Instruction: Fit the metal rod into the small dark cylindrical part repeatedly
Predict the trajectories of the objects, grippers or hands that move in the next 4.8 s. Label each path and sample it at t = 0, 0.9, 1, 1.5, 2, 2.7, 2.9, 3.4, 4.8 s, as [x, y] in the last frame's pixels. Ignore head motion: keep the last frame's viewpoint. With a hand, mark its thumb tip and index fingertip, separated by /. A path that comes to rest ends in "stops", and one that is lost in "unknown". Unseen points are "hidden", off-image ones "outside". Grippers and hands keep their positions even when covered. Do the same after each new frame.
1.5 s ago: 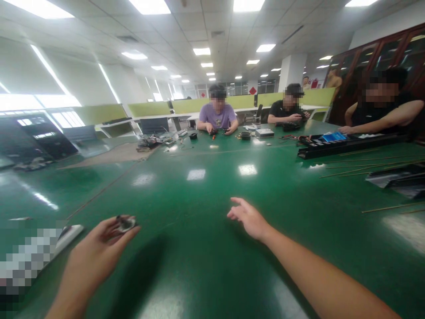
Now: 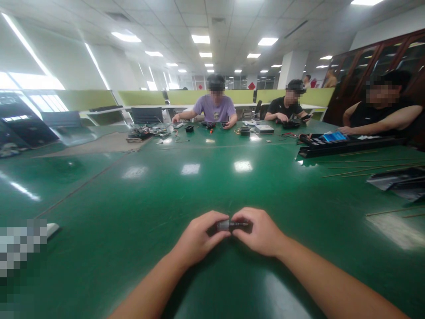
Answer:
right hand: [237, 232]/[231, 225] [233, 232]/[231, 230] [235, 232]/[233, 209] unknown

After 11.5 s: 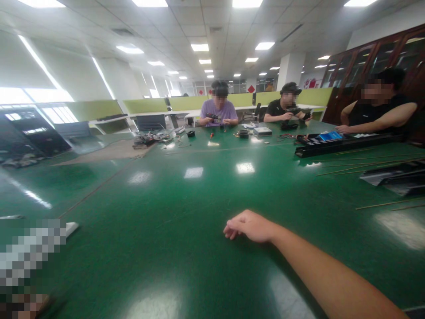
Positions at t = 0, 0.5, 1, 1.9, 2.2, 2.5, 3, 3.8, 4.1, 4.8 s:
small dark cylindrical part with metal rod: hidden [144, 219] [221, 218] [224, 224] [224, 225] [223, 225] [223, 225] [221, 224] stops
right hand: [225, 223]/[223, 235] [227, 224]/[225, 233] [241, 220]/[229, 213] [233, 230]/[230, 227] [232, 229]/[230, 228] [232, 227]/[230, 227] [232, 228]/[230, 227] [232, 227]/[231, 226] stops

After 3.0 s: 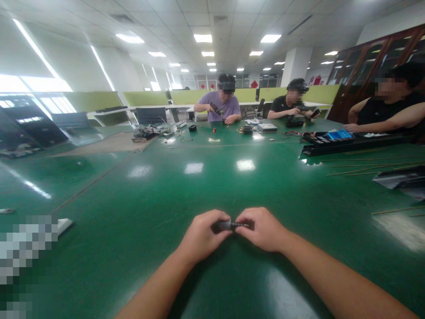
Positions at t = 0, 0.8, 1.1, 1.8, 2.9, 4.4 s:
small dark cylindrical part with metal rod: [228, 226] [226, 225] [225, 223] [224, 223] [222, 220] [219, 219]
left hand: [228, 231]/[229, 223] [227, 230]/[228, 222] [227, 230]/[228, 221] [226, 228]/[227, 220] [223, 227]/[224, 218] [221, 224]/[222, 215]
right hand: [238, 230]/[235, 228] [238, 228]/[236, 227] [239, 228]/[237, 227] [240, 226]/[238, 226] [240, 224]/[240, 224] [242, 221]/[240, 221]

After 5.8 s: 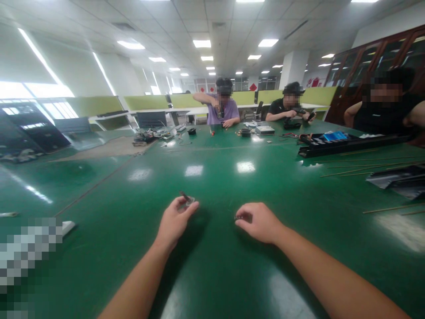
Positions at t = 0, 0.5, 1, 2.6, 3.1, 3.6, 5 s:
small dark cylindrical part with metal rod: [187, 202] [142, 234] [38, 307] [38, 307] hidden hidden [226, 224]
right hand: [237, 222]/[236, 221] [236, 225]/[235, 223] [230, 231]/[228, 232] [232, 246]/[224, 238] [232, 248]/[224, 238] [225, 240]/[227, 238] [240, 230]/[232, 222]

